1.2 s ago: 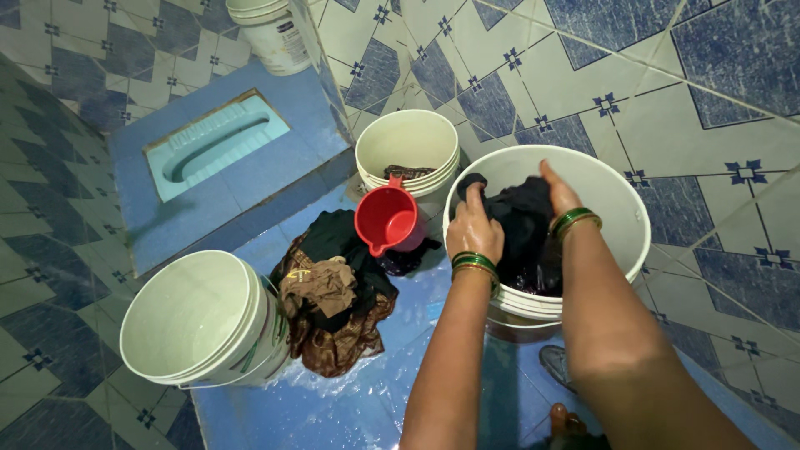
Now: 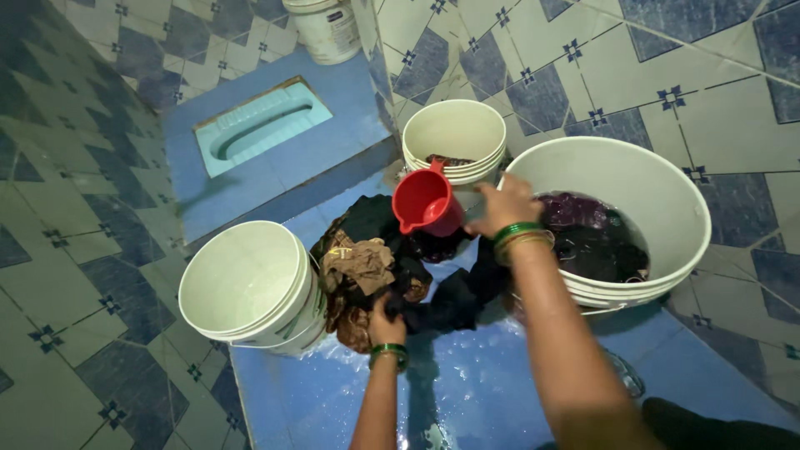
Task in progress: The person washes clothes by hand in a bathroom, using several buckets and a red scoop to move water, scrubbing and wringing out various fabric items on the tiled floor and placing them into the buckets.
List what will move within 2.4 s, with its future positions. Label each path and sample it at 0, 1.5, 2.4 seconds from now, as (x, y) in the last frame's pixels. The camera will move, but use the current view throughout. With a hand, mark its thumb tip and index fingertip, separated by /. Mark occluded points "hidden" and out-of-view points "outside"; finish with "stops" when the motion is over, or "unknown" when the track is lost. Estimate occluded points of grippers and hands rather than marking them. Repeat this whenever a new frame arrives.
black wet garment: (456, 300) (335, 350) (377, 350)
left hand: (399, 314)/(386, 292) (304, 365)/(302, 359) (339, 395)/(316, 403)
right hand: (471, 234)/(478, 190) (321, 272)/(326, 266) (478, 325)/(455, 299)

